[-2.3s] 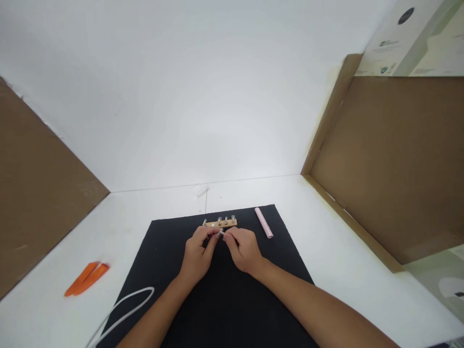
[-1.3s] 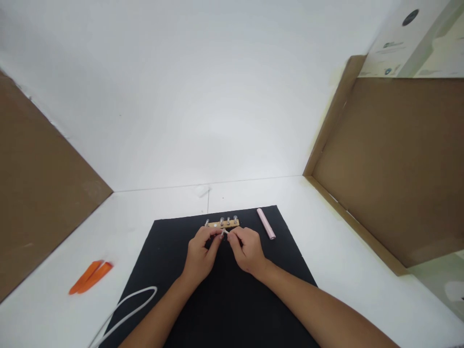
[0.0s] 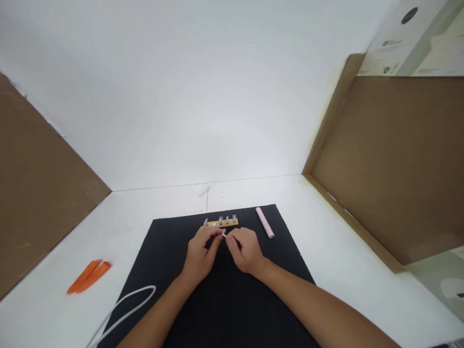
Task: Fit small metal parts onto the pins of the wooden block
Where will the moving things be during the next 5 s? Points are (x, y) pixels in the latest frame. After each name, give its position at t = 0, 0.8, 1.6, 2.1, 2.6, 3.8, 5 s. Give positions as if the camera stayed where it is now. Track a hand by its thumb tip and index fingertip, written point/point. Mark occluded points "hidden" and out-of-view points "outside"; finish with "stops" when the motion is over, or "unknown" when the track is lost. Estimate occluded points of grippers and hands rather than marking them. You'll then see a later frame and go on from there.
right hand: (228, 236)/(229, 247) (228, 236)/(229, 247) (228, 236)/(228, 247) (229, 235)/(230, 246) (229, 233)/(229, 243) (231, 231)/(226, 237) (227, 237)/(223, 242)

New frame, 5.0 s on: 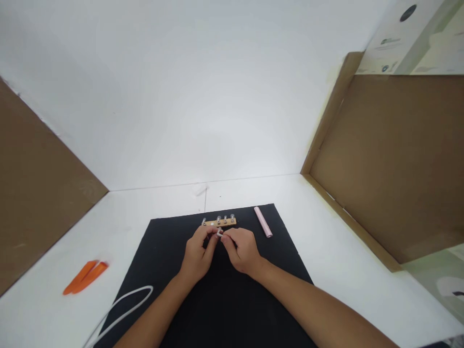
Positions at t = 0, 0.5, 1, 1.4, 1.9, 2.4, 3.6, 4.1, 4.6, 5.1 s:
small thin white nail file: (220, 235) (219, 236) (222, 230) (219, 235) (223, 229) (224, 228) (221, 233) (224, 228) (220, 234) (225, 225)
right hand: (224, 237)/(221, 242) (223, 238)/(221, 245) (227, 231)/(225, 240) (224, 237)/(222, 243) (227, 232)/(225, 240) (228, 230)/(225, 237) (225, 234)/(223, 243) (228, 229)/(225, 236) (225, 236)/(222, 243) (230, 228)/(226, 235)

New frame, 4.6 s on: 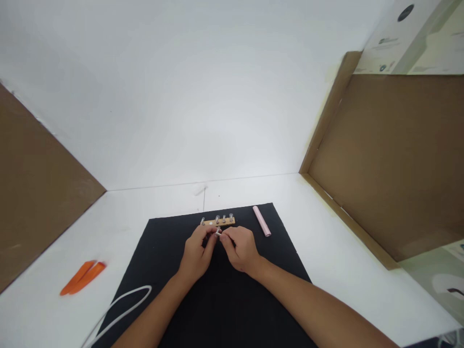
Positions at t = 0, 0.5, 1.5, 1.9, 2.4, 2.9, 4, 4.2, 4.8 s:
small thin white nail file: (219, 234) (223, 225) (220, 231) (218, 235) (217, 236) (218, 236) (220, 232) (222, 228) (222, 229)
right hand: (223, 235)/(221, 242) (229, 227)/(224, 234) (224, 232)/(222, 240) (222, 235)/(220, 241) (221, 237)/(220, 242) (222, 237)/(221, 244) (223, 235)/(222, 241) (226, 230)/(225, 238) (227, 230)/(226, 238)

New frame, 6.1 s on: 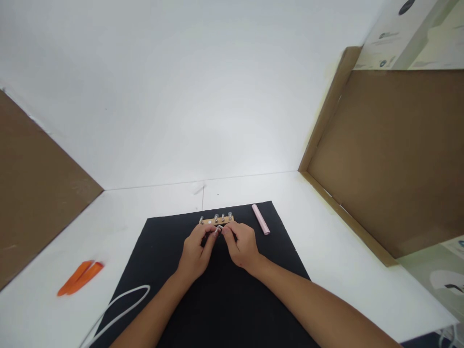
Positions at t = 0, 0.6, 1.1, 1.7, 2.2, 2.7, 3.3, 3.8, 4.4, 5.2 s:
small metal nail-tip stand: (218, 229) (218, 230) (218, 229) (218, 229) (214, 226) (209, 223) (208, 221) (208, 221) (208, 220) (213, 216)
small thin white nail file: (221, 227) (220, 229) (221, 238) (221, 237) (240, 210) (248, 206) (245, 207) (242, 208) stops
left hand: (215, 233)/(217, 232) (215, 233)/(217, 231) (215, 233)/(218, 231) (214, 233)/(217, 231) (212, 231)/(214, 228) (209, 227)/(210, 224) (207, 224)/(208, 223) (206, 223)/(208, 222) (206, 221)/(208, 220) (207, 216)/(209, 216)
right hand: (225, 228)/(223, 237) (225, 229)/(223, 237) (226, 238)/(221, 242) (227, 238)/(221, 240) (245, 213)/(238, 221) (253, 207)/(245, 213) (250, 207)/(243, 216) (247, 208)/(241, 218) (245, 208)/(238, 219) (245, 208)/(237, 218)

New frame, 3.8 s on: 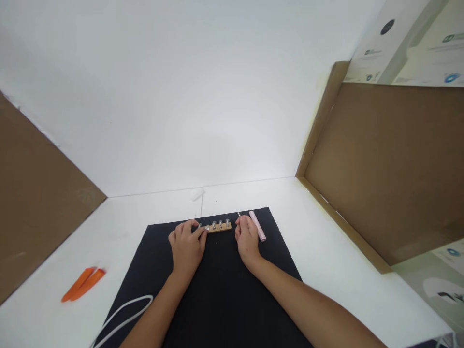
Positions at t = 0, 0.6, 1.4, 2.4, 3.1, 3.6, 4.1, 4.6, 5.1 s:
small thin white nail file: (239, 216) (237, 216) (237, 215) (235, 215) (236, 215) (233, 216) (233, 217) (224, 230) (219, 237)
left hand: (204, 230)/(206, 229) (204, 228)/(206, 227) (205, 223)/(207, 223) (214, 245)/(214, 236) (216, 239)/(217, 224) (216, 237)/(217, 229) (216, 237)/(213, 246) (215, 236)/(217, 235) (215, 232)/(207, 231)
right hand: (243, 215)/(237, 225) (241, 216)/(235, 226) (241, 215)/(234, 226) (240, 215)/(234, 226) (240, 215)/(234, 225) (237, 216)/(231, 226) (235, 220)/(231, 225) (228, 231)/(222, 236) (223, 237)/(216, 241)

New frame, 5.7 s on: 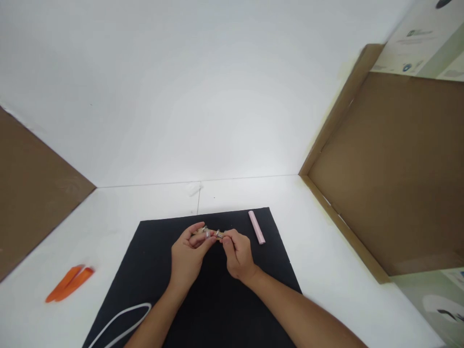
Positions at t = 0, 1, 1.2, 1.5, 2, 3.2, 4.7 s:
small thin white nail file: (220, 236) (219, 236) (213, 244) (220, 237) (216, 242) (218, 237) (217, 241)
left hand: (215, 235)/(205, 224) (218, 237)/(219, 235) (216, 237)/(217, 234) (217, 238)/(219, 234) (216, 238)/(218, 235) (214, 235)/(216, 236) (217, 237)/(222, 232)
right hand: (225, 237)/(217, 242) (223, 237)/(219, 244) (219, 245)/(215, 251) (223, 238)/(217, 243) (221, 241)/(216, 248) stops

